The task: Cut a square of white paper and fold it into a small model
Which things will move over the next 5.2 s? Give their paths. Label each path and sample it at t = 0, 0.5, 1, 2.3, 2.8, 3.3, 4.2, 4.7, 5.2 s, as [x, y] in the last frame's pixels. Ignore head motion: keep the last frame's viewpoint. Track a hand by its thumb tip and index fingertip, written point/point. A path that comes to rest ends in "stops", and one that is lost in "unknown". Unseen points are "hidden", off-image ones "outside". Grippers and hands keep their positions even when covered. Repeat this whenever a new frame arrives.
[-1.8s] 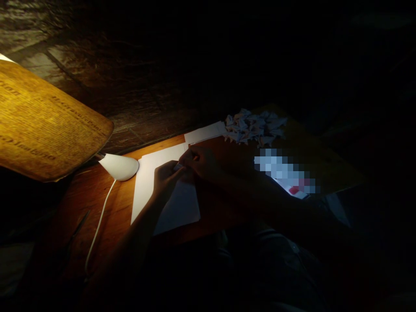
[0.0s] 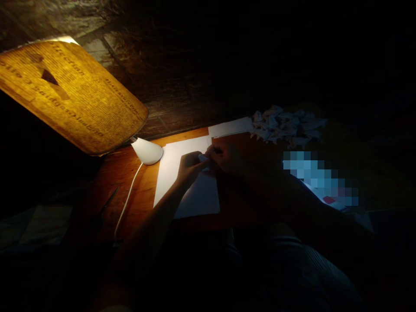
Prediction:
left hand: [211, 161]/[205, 164] [205, 154]/[199, 158] [209, 156]/[205, 163] [210, 156]/[203, 163] [208, 153]/[206, 155] [206, 151]/[205, 155] [209, 154]/[204, 164] [209, 155]/[206, 162] [207, 158]/[204, 162]
right hand: [201, 152]/[207, 156] [199, 160]/[208, 158] [202, 154]/[207, 152] [209, 155]/[207, 150] [209, 155]/[209, 155] [208, 159]/[208, 160] [202, 156]/[210, 159] [205, 157]/[210, 158] [207, 158]/[211, 160]

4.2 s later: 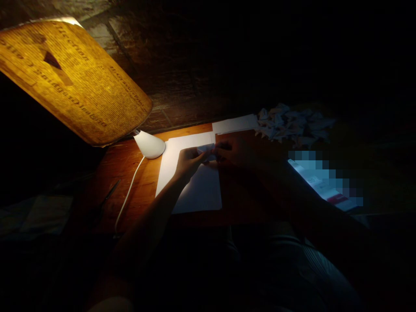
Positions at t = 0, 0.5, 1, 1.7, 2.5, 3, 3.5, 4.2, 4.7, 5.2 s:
small folded white paper: [207, 153] [207, 153] [207, 153] [203, 148] [203, 149] [203, 149] [204, 149] [202, 149] [210, 149] [213, 143]
left hand: [213, 150]/[208, 160] [213, 151]/[209, 157] [211, 154]/[207, 158] [205, 151]/[202, 155] [207, 152]/[204, 156] [206, 152]/[204, 157] [212, 151]/[206, 155] [208, 147]/[205, 152] [212, 149]/[211, 157] [207, 146]/[206, 153]
right hand: [207, 152]/[214, 155] [209, 153]/[214, 154] [210, 153]/[215, 156] [207, 152]/[213, 153] [205, 149]/[212, 151] [204, 147]/[208, 153] [204, 145]/[211, 152] [205, 145]/[214, 153] [212, 143]/[219, 148] [213, 136]/[221, 144]

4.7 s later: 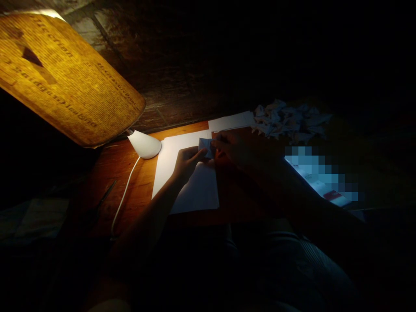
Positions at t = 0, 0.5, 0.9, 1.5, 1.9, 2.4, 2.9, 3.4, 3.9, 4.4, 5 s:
left hand: [207, 148]/[207, 156] [203, 145]/[203, 152] [204, 148]/[203, 148] [207, 150]/[201, 149] [207, 151]/[202, 149] [207, 147]/[202, 150] [203, 147]/[201, 143] [205, 146]/[200, 145] [205, 148]/[196, 144] stops
right hand: [208, 142]/[215, 146] [208, 134]/[217, 142] [203, 143]/[214, 147] [203, 150]/[207, 151] [204, 149]/[210, 152] [202, 150]/[208, 154] [206, 140]/[211, 143] [205, 143]/[207, 145] [205, 149]/[208, 141] [207, 147]/[208, 144] [205, 153]/[206, 150]

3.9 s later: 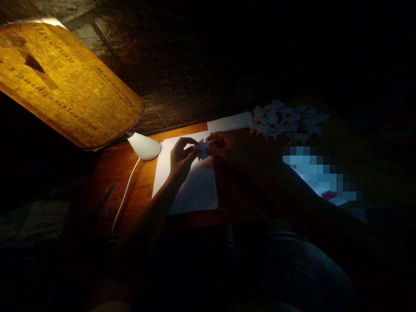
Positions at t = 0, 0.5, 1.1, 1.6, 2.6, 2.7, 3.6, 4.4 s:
left hand: [203, 149]/[195, 145] [205, 151]/[198, 146] [203, 151]/[196, 144] [204, 151]/[202, 150] [206, 157]/[199, 147] [206, 157]/[200, 147] [206, 154]/[201, 151] [206, 150]/[193, 146]
right hand: [203, 150]/[207, 142] [206, 148]/[206, 145] [204, 154]/[205, 151] [206, 154]/[208, 154] [207, 157]/[207, 158] [207, 157]/[207, 158] [208, 158]/[207, 160] [204, 149]/[207, 152]

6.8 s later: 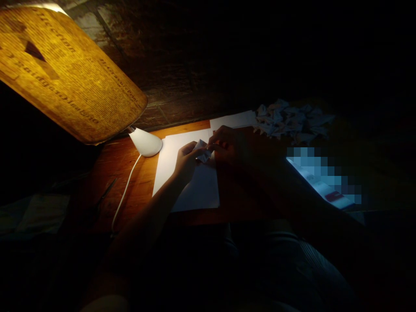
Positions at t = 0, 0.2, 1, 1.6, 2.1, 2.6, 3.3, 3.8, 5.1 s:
small folded white paper: [202, 152] [204, 151] [201, 147] [203, 150] [204, 151] [204, 143] [201, 147] stops
left hand: [207, 150]/[202, 151] [208, 150]/[203, 151] [209, 147]/[206, 152] [211, 149]/[207, 154] [210, 150]/[206, 154] [209, 149]/[203, 146] [208, 146]/[203, 150] [208, 146]/[206, 145] [205, 150]/[201, 143]
right hand: [207, 145]/[209, 147] [208, 143]/[210, 146] [208, 143]/[211, 145] [208, 145]/[210, 149] [205, 148]/[211, 151] [206, 144]/[211, 148] [200, 155]/[206, 153] [209, 145]/[213, 144] [211, 150]/[205, 154]

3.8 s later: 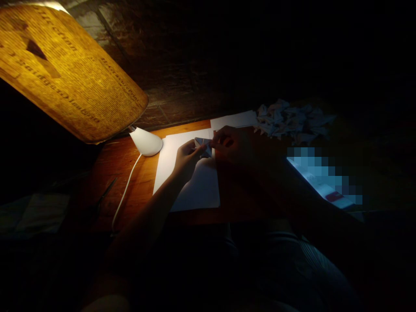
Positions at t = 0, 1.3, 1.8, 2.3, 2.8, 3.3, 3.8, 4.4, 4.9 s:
left hand: [209, 145]/[207, 145] [206, 149]/[202, 143] [204, 152]/[201, 146] [204, 153]/[201, 146] [207, 147]/[200, 144] [210, 148]/[192, 143] [207, 145]/[200, 147] [202, 140]/[200, 155] [203, 140]/[200, 157]
right hand: [210, 145]/[213, 144] [212, 150]/[205, 154] [211, 151]/[204, 154] [210, 149]/[204, 153] [211, 149]/[208, 152] [202, 146]/[211, 153] [204, 147]/[211, 151] [200, 147]/[211, 153] [198, 147]/[211, 155]

